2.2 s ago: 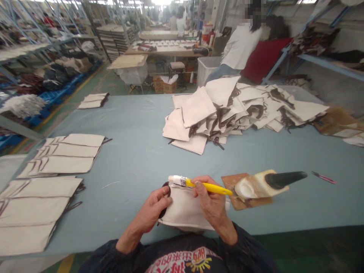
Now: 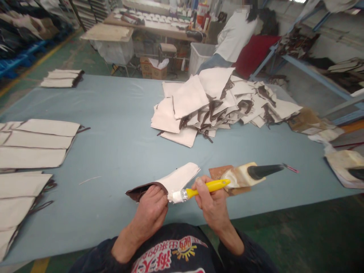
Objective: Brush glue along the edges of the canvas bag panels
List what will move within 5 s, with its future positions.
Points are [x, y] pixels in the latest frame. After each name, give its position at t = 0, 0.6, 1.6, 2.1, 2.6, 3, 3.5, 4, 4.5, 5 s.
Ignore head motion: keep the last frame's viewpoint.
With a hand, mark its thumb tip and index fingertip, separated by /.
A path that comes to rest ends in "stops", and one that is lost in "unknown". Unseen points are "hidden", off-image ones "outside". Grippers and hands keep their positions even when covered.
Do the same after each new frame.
yellow-handled glue brush: [199, 190] [204, 192] [193, 178] [210, 167] [212, 171] [207, 168] [205, 184] [202, 193] [200, 193] [199, 195]
cream canvas bag with brown trim: [168, 184] [169, 185] [180, 204] [185, 199] [189, 199] [189, 201] [174, 205] [168, 195] [167, 193] [168, 190]
left hand: [165, 201]/[171, 207] [167, 200]/[171, 208] [173, 194]/[179, 189] [165, 195]/[166, 184] [174, 197]/[175, 189] [174, 197]/[171, 204] [162, 197]/[166, 203] [161, 202]/[160, 212] [163, 203]/[166, 208] [165, 201]/[168, 206]
right hand: [202, 175]/[199, 190] [205, 179]/[201, 193] [191, 177]/[186, 174] [209, 164]/[203, 164] [210, 166]/[203, 166] [208, 165]/[202, 165] [207, 177]/[197, 181] [203, 183]/[195, 190] stops

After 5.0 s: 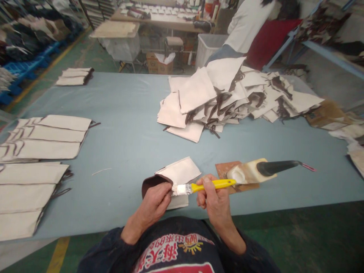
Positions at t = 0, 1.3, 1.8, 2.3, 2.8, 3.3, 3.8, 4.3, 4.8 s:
yellow-handled glue brush: [204, 187] [214, 187] [205, 198] [200, 190] [222, 187] [212, 181] [217, 175] [206, 173] [206, 169]
cream canvas bag with brown trim: [173, 182] [184, 196] [183, 200] [182, 201] [179, 185] [179, 174] [178, 177] [184, 191] [183, 191]
left hand: [170, 192]/[173, 197] [180, 186]/[183, 183] [181, 190]/[185, 188] [181, 191]/[184, 189] [174, 188]/[170, 199] [172, 186]/[171, 196] [174, 180]/[174, 187] [178, 182]/[182, 180] [178, 182]/[181, 181]
right hand: [206, 174]/[199, 184] [212, 184]/[202, 186] [202, 194]/[195, 198] [199, 191]/[191, 194] [222, 179]/[212, 184] [212, 175]/[204, 184] [218, 168]/[208, 176] [205, 170]/[197, 175] [199, 168]/[192, 166]

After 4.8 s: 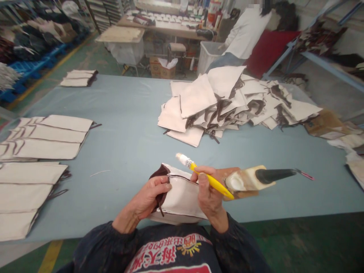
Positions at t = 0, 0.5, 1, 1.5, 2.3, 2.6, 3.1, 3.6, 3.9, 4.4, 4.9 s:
yellow-handled glue brush: [204, 175] [197, 167] [206, 166] [207, 170] [210, 173] [215, 172] [212, 188] [209, 203] [211, 202] [219, 198] [209, 200]
cream canvas bag with brown trim: [181, 197] [180, 196] [187, 196] [188, 196] [187, 196] [189, 194] [189, 196] [184, 187] [183, 188] [184, 193] [190, 218]
left hand: [175, 188]/[179, 186] [165, 176]/[174, 182] [177, 184]/[177, 181] [178, 187]/[174, 176] [176, 191]/[178, 190] [175, 193]/[171, 196] [174, 198]/[174, 203] [175, 200]/[178, 210] [174, 202]/[178, 212] [177, 200]/[181, 204] [184, 203]/[183, 204]
right hand: [197, 174]/[190, 172] [194, 165]/[190, 165] [206, 162]/[201, 164] [207, 168]/[202, 169] [211, 171]/[206, 170] [215, 168]/[208, 170] [214, 178]/[206, 187] [211, 189]/[203, 201] [215, 190]/[206, 201] [222, 189]/[212, 198] [205, 195]/[198, 199]

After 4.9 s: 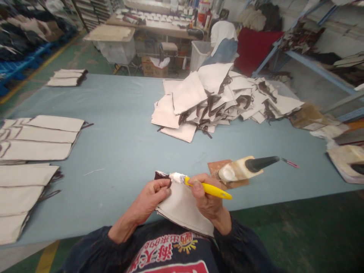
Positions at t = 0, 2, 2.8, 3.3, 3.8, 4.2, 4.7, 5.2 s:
yellow-handled glue brush: [199, 185] [202, 173] [194, 192] [193, 192] [209, 182] [206, 179] [190, 175] [203, 171]
cream canvas bag with brown trim: [182, 203] [175, 191] [173, 188] [174, 187] [183, 188] [180, 189] stops
left hand: [176, 190]/[176, 192] [164, 194]/[164, 201] [165, 192]/[166, 201] [169, 193]/[171, 199] [175, 190]/[178, 187] [173, 186]/[177, 185] [171, 184]/[176, 182] [168, 182]/[173, 178]
right hand: [195, 181]/[190, 186] [199, 169]/[193, 173] [190, 185]/[183, 193] [189, 185]/[183, 193] [204, 175]/[197, 183] [196, 175]/[189, 180] [187, 172]/[182, 177] [198, 167]/[191, 172]

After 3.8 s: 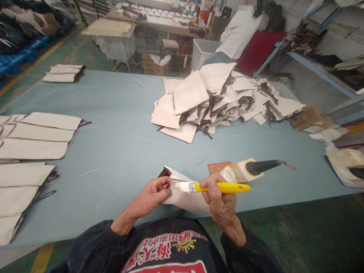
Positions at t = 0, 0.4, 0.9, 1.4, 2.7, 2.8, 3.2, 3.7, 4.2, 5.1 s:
yellow-handled glue brush: [212, 187] [208, 185] [192, 180] [205, 175] [197, 189] [199, 189] [203, 185] [198, 190] [201, 182] [208, 172]
cream canvas bag with brown trim: [183, 193] [181, 193] [179, 193] [180, 192] [169, 170] [169, 170] [169, 170] [169, 170] [169, 170] [145, 170]
left hand: [176, 194]/[178, 191] [174, 191]/[178, 189] [171, 188]/[176, 186] [168, 186]/[173, 181] [161, 191]/[164, 201] [161, 191]/[164, 201] [160, 192]/[165, 200] [161, 193]/[164, 201] [162, 192]/[166, 200] [123, 199]/[133, 194]
right hand: [207, 180]/[199, 188] [198, 180]/[190, 184] [189, 176]/[182, 181] [200, 172]/[193, 176] [195, 179]/[188, 189] [198, 178]/[190, 188] [201, 176]/[193, 187] [193, 181]/[186, 191] [205, 170]/[196, 182] [211, 162]/[204, 170]

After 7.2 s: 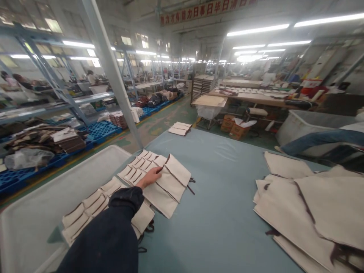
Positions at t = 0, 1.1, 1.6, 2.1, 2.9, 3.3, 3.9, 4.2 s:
cream canvas bag with brown trim: [168, 185] [169, 175] stops
cream canvas bag with brown trim: [287, 216] [287, 216] [291, 205] [260, 242] outside outside outside outside
left hand: [167, 172]/[167, 171] [235, 207]/[227, 203] [316, 236]/[310, 236] outside unknown

